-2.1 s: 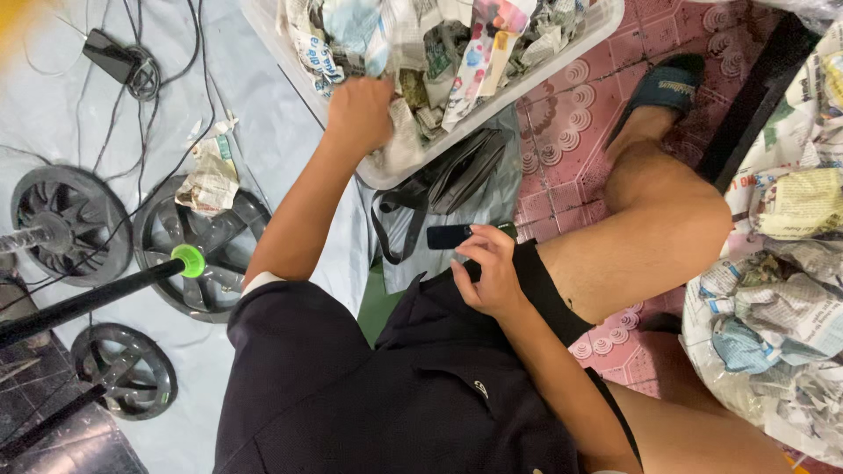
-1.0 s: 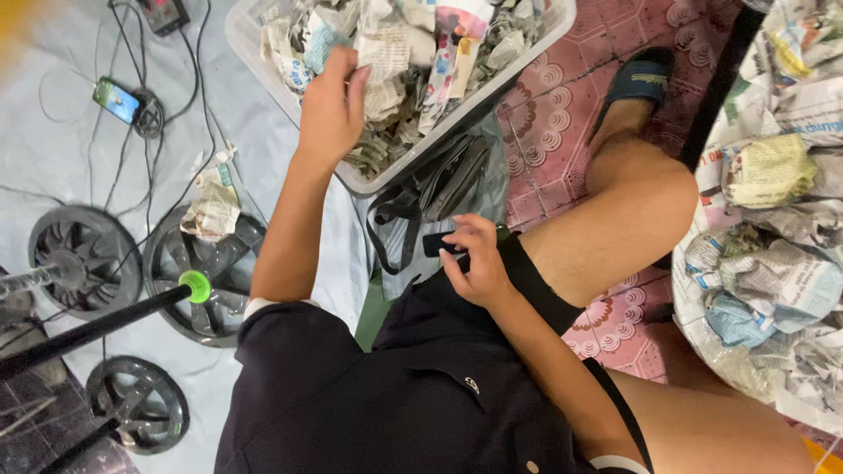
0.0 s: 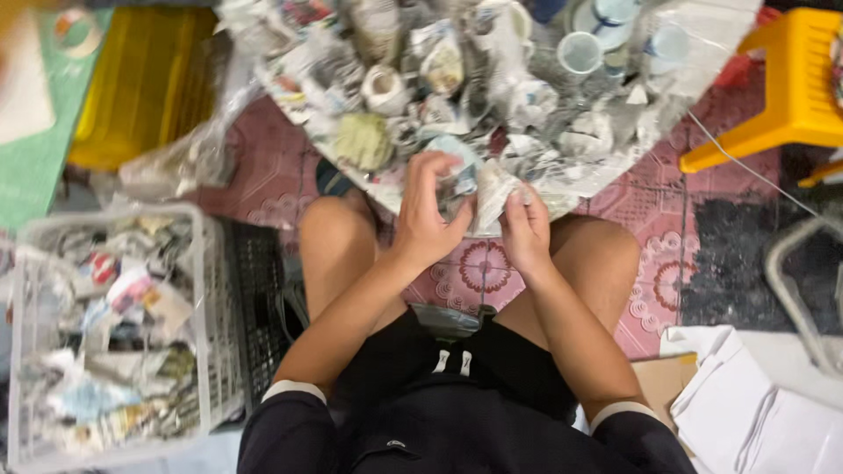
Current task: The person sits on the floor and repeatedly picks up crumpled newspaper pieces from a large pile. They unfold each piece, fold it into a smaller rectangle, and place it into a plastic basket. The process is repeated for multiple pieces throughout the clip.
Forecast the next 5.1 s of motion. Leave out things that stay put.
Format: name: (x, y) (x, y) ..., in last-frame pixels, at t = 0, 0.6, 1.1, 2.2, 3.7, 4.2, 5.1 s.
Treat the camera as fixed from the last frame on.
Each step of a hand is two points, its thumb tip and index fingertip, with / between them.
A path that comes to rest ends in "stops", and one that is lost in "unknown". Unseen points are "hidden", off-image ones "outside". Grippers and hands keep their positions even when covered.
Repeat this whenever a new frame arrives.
newspaper sheet with bold black headline: (494, 195) (481, 217) (487, 226) (479, 235) (527, 255) (485, 240) (481, 242)
left hand: (466, 203)/(458, 169) (451, 202)/(455, 204) (472, 206)/(479, 193) (462, 213)/(478, 210) (437, 219)/(459, 205) (461, 251)/(468, 217) (465, 230)/(456, 230)
right hand: (517, 195)/(500, 188) (539, 223)/(516, 209) (516, 230)/(493, 219) (514, 234)/(490, 230) (566, 184)/(563, 177) (526, 187)/(529, 183) (527, 204)/(507, 188)

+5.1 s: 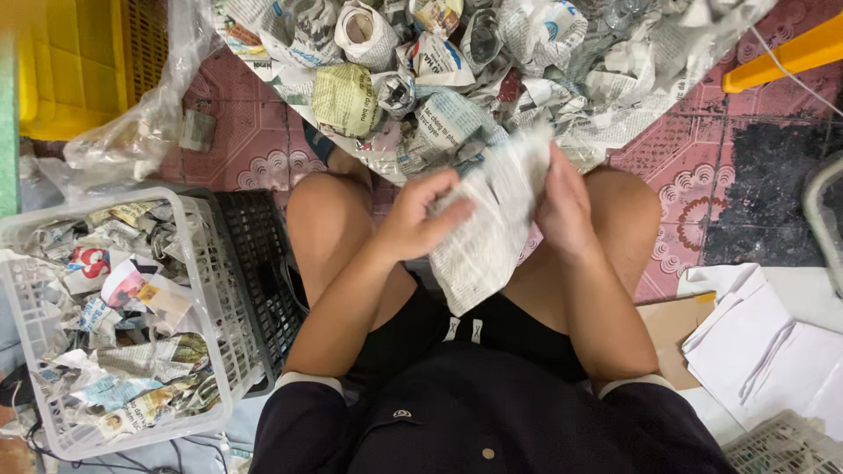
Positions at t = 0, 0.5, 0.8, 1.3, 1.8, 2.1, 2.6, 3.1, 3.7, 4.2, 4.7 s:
newspaper sheet with bold black headline: (490, 221) (452, 188) (452, 249) (493, 220) (578, 166) (565, 197) (561, 191) (527, 165) (382, 281) (369, 319) (360, 330)
small clear glass: hidden hidden hidden hidden hidden hidden outside outside (386, 280) (366, 262) (358, 265)
left hand: (470, 207)/(460, 206) (417, 173)/(417, 168) (401, 193)/(404, 192) (463, 226)/(471, 196) (527, 155)/(524, 147) (539, 173)/(540, 166) (540, 166)/(543, 164) (501, 148)/(496, 154) (359, 297)/(354, 282) (329, 312)/(316, 314) (338, 276)/(308, 256)
right hand: (546, 175)/(520, 151) (470, 233)/(464, 202) (497, 269)/(481, 240) (530, 226)/(537, 194) (764, 70)/(737, 46) outside outside outside (405, 292)/(400, 263) (372, 270)/(369, 251) (358, 276)/(344, 258)

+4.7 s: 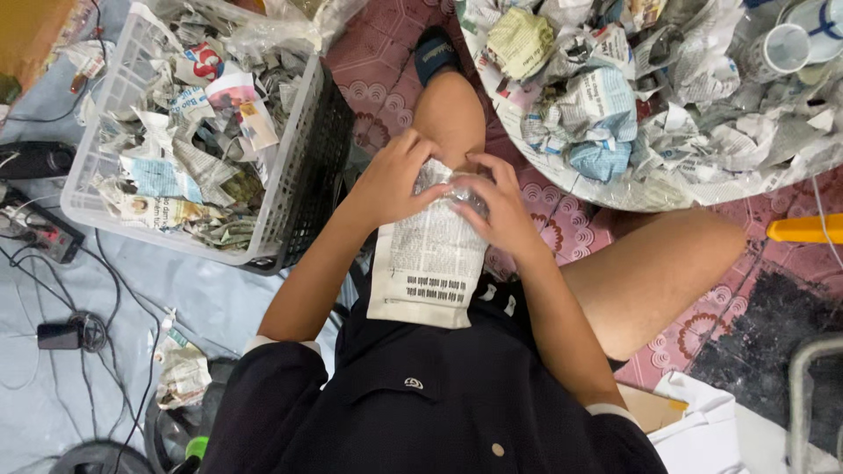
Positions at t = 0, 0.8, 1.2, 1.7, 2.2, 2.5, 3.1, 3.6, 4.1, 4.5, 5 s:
newspaper sheet with bold black headline: (429, 250) (429, 252) (424, 255) (419, 248) (422, 249) (425, 243) (437, 255) (423, 263) (440, 252) (531, 216) (725, 98)
left hand: (446, 190)/(437, 157) (425, 212)/(424, 199) (417, 220)/(418, 211) (416, 217)/(424, 195) (421, 229)/(421, 219) (417, 236)/(425, 218) (414, 260)/(425, 252) (417, 265)/(413, 241) (419, 258)/(420, 237) (486, 225)/(491, 202) (633, 113)/(641, 97)
right hand: (454, 206)/(459, 179) (453, 222)/(464, 201) (452, 218)/(452, 212) (439, 215)/(437, 193) (437, 227)/(435, 209) (434, 241)/(431, 212) (445, 260)/(436, 236) (452, 269)/(446, 252) (467, 261)/(461, 250) (541, 240)/(543, 231) (659, 209)/(673, 153)

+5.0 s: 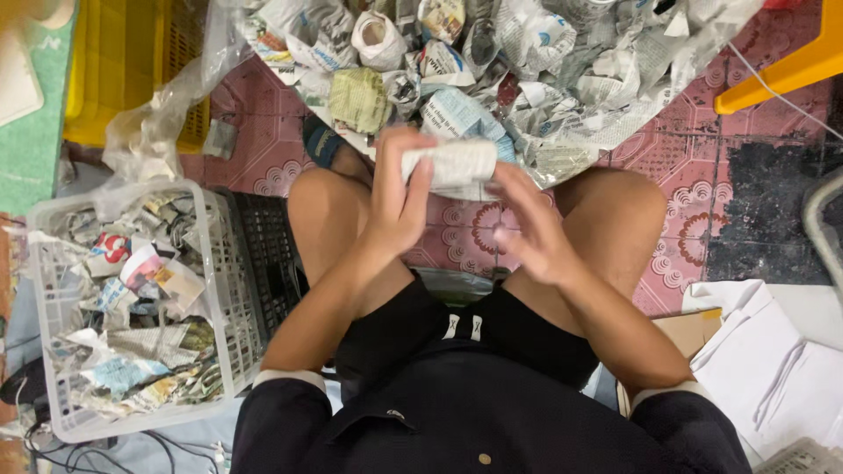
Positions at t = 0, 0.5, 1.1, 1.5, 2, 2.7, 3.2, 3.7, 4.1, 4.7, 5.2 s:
newspaper sheet with bold black headline: (450, 163) (526, 88) (510, 70) (499, 59) stops
left hand: (428, 161)/(426, 144) (496, 92)/(524, 68) (489, 128)/(514, 85) (268, 275)/(267, 261) (180, 380)/(184, 370) (208, 402)/(184, 386) (177, 386)/(175, 386) (24, 450)/outside (206, 395)/(193, 379) (227, 323)/(223, 317) (218, 320)/(213, 319)
right hand: (497, 233)/(492, 167) (593, 128)/(568, 110) (536, 152)/(520, 143) (354, 280)/(336, 277) (284, 416)/(262, 420) (282, 425)/(259, 429) (278, 419)/(259, 427) (281, 428)/(265, 434) (278, 434)/(262, 440) (284, 431)/(269, 436) (286, 428)/(272, 434)

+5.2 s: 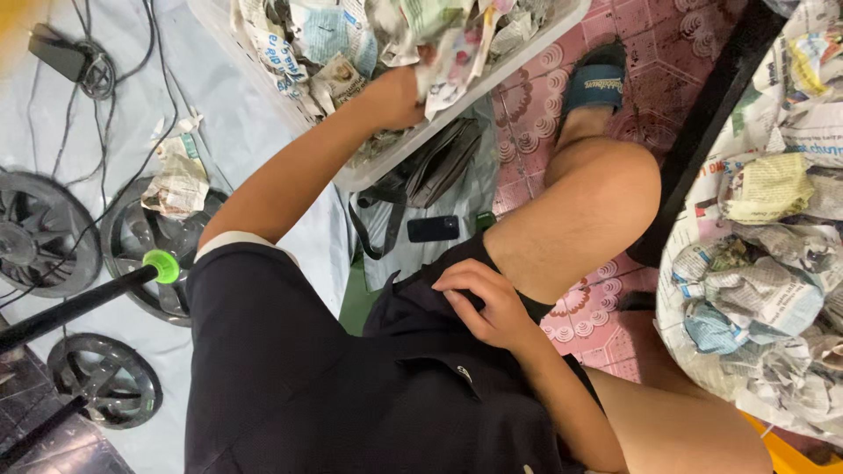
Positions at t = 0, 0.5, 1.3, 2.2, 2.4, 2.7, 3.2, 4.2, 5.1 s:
long newspaper strip with blue logo: hidden hidden (601, 272) (803, 365) (791, 349) (807, 352) (733, 347) (779, 327) (784, 316)
left hand: (422, 112)/(418, 104) (442, 87)/(436, 65) (604, 253)/(625, 237) (783, 353)/(803, 332) (761, 341)/(755, 336) (777, 318)/(761, 317) (686, 303)/(683, 310) (753, 314)/(742, 308) (772, 338)/(776, 321)
right hand: (449, 293)/(442, 285) (453, 297)/(446, 290) (587, 274)/(583, 244) (809, 384)/(822, 393) (790, 372)/(801, 378) (826, 384)/outside (780, 389)/(821, 379) (842, 389)/outside (773, 327)/(765, 317)

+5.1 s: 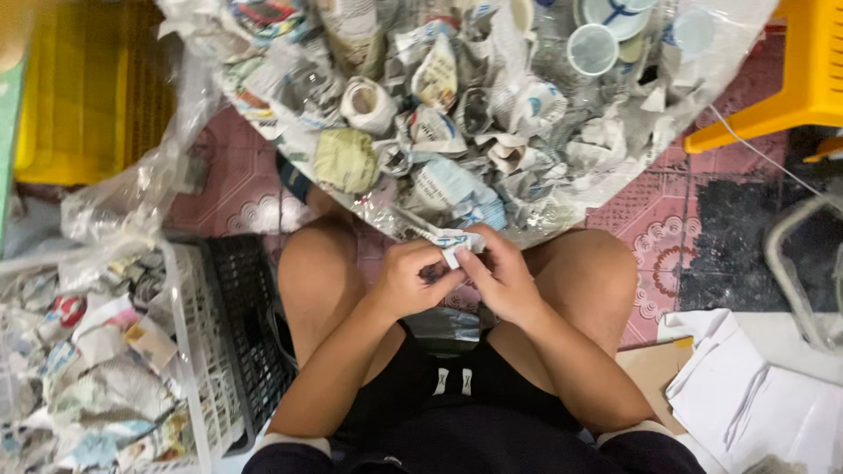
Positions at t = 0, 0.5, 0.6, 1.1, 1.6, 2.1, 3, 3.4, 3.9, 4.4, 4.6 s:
long newspaper strip with blue logo: (456, 245) (461, 246) (454, 236) (444, 269) (542, 286) (535, 211) (465, 209) (386, 397) (372, 388) stops
small clear glass: hidden hidden hidden hidden hidden hidden hidden (450, 336) (354, 338) (377, 323) hidden
left hand: (465, 275)/(451, 266) (436, 253)/(429, 255) (413, 241)/(413, 236) (356, 249)/(352, 242) (532, 272)/(531, 230) (516, 212)/(526, 198) (432, 214)/(443, 190) (369, 340)/(367, 316) (340, 356)/(328, 337) (323, 336)/(320, 329) (317, 340)/(313, 335)
right hand: (464, 256)/(459, 248) (500, 237)/(488, 240) (510, 236)/(499, 240) (544, 270)/(545, 245) (576, 243)/(570, 238) (603, 62)/(639, 8) unknown

